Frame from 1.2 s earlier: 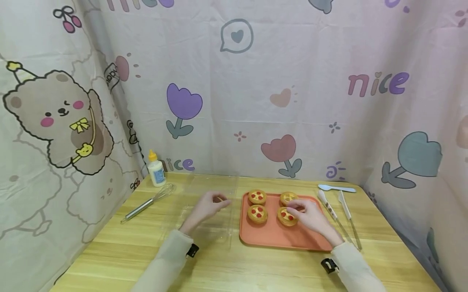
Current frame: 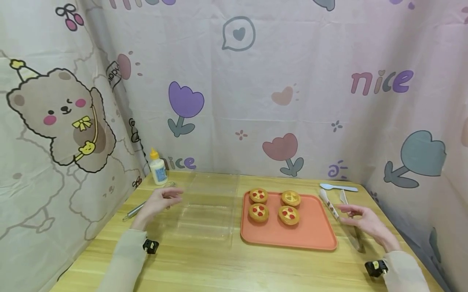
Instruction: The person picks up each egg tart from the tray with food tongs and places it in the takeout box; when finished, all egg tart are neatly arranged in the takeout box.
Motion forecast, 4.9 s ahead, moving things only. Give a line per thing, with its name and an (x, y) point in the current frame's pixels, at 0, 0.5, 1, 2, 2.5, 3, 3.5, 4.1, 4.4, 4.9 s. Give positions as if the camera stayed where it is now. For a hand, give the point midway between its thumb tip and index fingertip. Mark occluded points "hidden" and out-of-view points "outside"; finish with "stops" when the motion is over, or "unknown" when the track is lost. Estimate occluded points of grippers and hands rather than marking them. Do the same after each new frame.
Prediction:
white-tipped metal food tongs: (340, 214) (340, 214) (340, 216) (336, 207) (326, 205) (320, 206) (318, 207) (320, 213) (319, 216) (318, 219)
left hand: (175, 197) (169, 201) (169, 204) stops
right hand: (337, 216) (345, 225) (343, 229) (338, 218) (334, 214) (330, 215) (328, 215) (328, 219) (327, 222) (327, 225)

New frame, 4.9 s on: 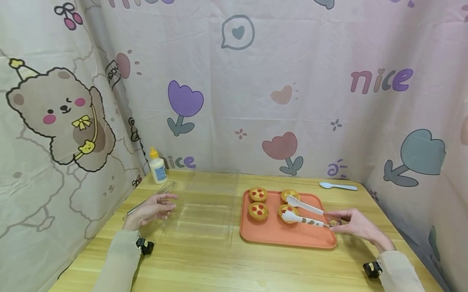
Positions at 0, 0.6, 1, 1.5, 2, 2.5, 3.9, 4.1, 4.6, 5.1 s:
white-tipped metal food tongs: (317, 217) (316, 221) (316, 219) (315, 220) (313, 216) (302, 210) (260, 202) (255, 202) (246, 202) (238, 201)
egg tart with red topping: (288, 214) (288, 214) (288, 213) (288, 213) (286, 208) (274, 200) (234, 194) (229, 195) (222, 196) (215, 198)
right hand: (326, 223) (326, 227) (326, 226) (324, 226) (322, 222) (309, 216) (265, 209) (259, 208) (250, 207) (242, 206)

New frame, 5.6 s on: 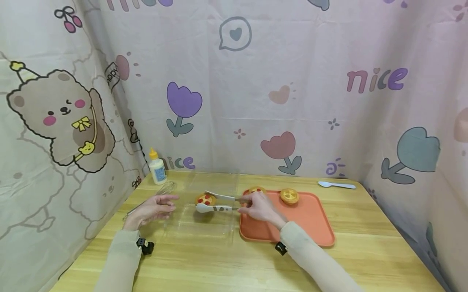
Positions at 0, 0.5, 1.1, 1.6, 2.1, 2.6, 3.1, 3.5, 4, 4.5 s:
white-tipped metal food tongs: (228, 204) (222, 203) (220, 203) (218, 205) (217, 204) (220, 203) (219, 204) (219, 202) (219, 204) (225, 204)
egg tart with red topping: (205, 202) (200, 202) (197, 204) (195, 205) stops
right hand: (231, 206) (224, 205) (221, 206) (218, 206) (218, 206) (222, 206) (221, 206) (221, 206) (221, 207) (228, 206)

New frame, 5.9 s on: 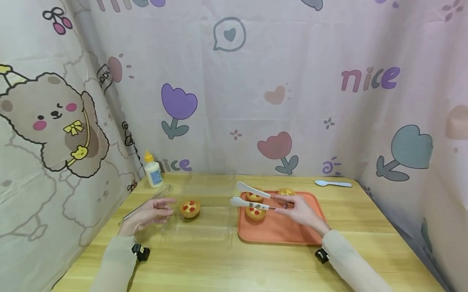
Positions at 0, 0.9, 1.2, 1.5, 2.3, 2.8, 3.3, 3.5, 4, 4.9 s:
white-tipped metal food tongs: (264, 201) (280, 203) (284, 207) (286, 212) (284, 212) (283, 213) (282, 211) (281, 209) (275, 206) (256, 207)
egg tart with red topping: (255, 213) (255, 213) (255, 213) (255, 213) (255, 213) (255, 212) (255, 210) (252, 206) (245, 201) (227, 199)
right hand: (269, 206) (285, 208) (289, 211) (291, 215) (288, 216) (289, 216) (289, 216) (288, 214) (281, 210) (261, 213)

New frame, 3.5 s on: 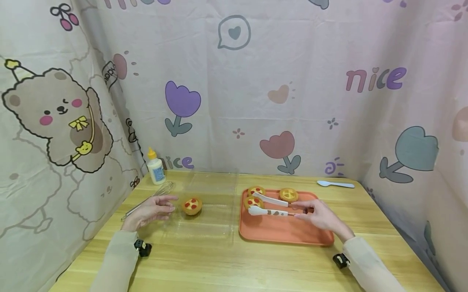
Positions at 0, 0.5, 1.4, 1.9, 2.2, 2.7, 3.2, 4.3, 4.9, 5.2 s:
white-tipped metal food tongs: (283, 208) (277, 205) (258, 206) (248, 210) (242, 212) (235, 212) (228, 214) stops
egg tart with red topping: (254, 204) (247, 200) (229, 198) (219, 205) (216, 211) (209, 214) (200, 220) (199, 219) (195, 221) (193, 222)
right hand: (289, 213) (283, 209) (263, 212) (252, 215) (247, 214) (239, 214) (230, 216) stops

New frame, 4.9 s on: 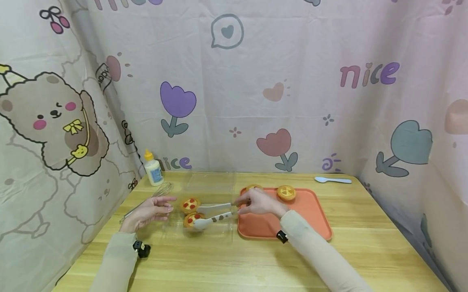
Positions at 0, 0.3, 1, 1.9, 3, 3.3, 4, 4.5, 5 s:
white-tipped metal food tongs: (227, 210) (225, 211) (234, 205) (254, 202) (281, 195) (287, 194) (300, 194) (307, 194) (308, 196)
right hand: (231, 211) (227, 212) (237, 208) (258, 204) (287, 199) (294, 198) (306, 197) (313, 198) (315, 201)

